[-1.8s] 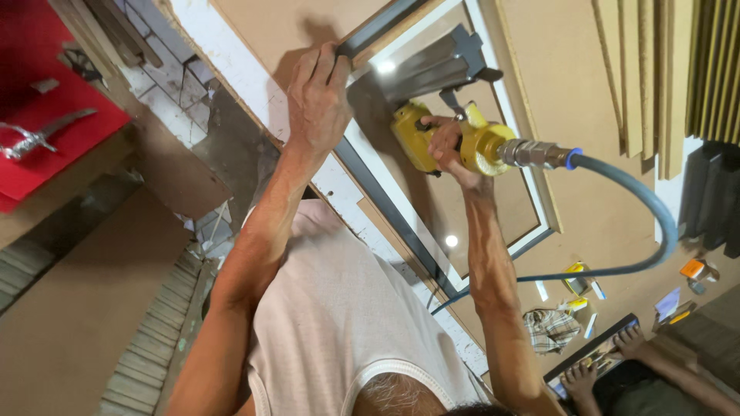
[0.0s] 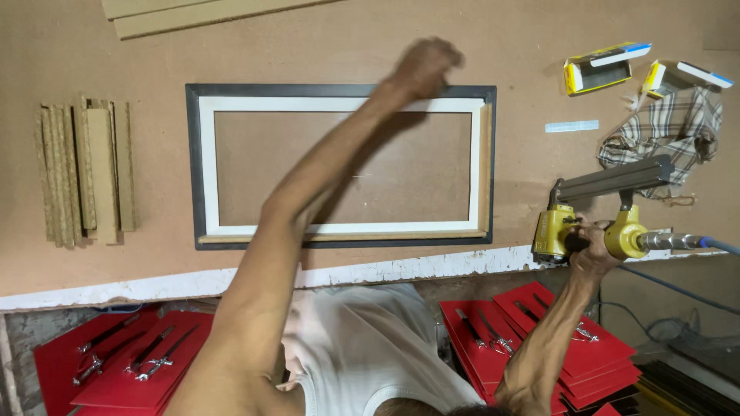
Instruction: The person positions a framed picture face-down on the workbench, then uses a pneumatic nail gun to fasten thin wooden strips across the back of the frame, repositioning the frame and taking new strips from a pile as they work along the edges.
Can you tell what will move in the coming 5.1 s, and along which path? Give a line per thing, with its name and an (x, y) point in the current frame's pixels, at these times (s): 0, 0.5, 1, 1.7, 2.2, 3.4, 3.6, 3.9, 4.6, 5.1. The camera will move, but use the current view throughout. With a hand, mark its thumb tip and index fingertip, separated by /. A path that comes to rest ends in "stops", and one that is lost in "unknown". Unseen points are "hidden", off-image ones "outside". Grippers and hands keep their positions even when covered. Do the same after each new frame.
yellow pneumatic nail gun: (595, 217) (611, 215) (600, 216) (595, 219) (599, 222) (544, 172) (503, 150) (506, 153) (466, 159) (426, 153)
long thin wooden strip: hidden hidden hidden (304, 104) (334, 122) (338, 135) (333, 137) (332, 140) (330, 140) (338, 132)
right hand: (594, 225)/(609, 220) (615, 215)/(635, 206) (602, 221)/(628, 214) (598, 227)/(612, 223) (600, 230)/(609, 228) (542, 197)/(552, 190) (502, 168)/(508, 163) (501, 170)/(504, 168) (466, 181)/(471, 173) (425, 173)/(430, 165)

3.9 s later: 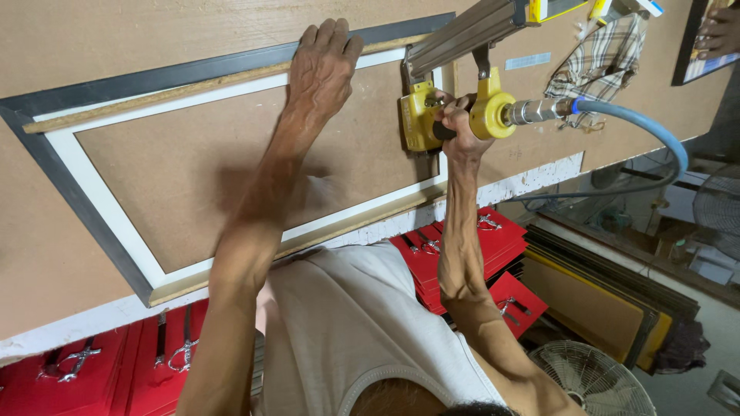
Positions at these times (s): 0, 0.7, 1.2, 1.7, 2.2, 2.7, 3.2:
yellow pneumatic nail gun: (460, 90) (421, 101) (380, 101) (371, 109) (272, 130) (274, 137) (322, 116)
long thin wooden strip: (245, 77) (241, 76) (254, 68) (257, 65) (266, 62) (275, 65) (276, 51)
left hand: (336, 58)/(347, 46) (333, 53)/(339, 42) (256, 67)/(266, 58) (255, 66)/(264, 58) (158, 95)/(167, 71) (185, 93)/(189, 69) (187, 49)/(178, 29)
right hand: (455, 110)/(458, 109) (421, 127)/(428, 119) (381, 125)/(387, 117) (371, 136)/(378, 128) (281, 157)/(283, 143) (281, 167)/(286, 157) (332, 143)/(339, 120)

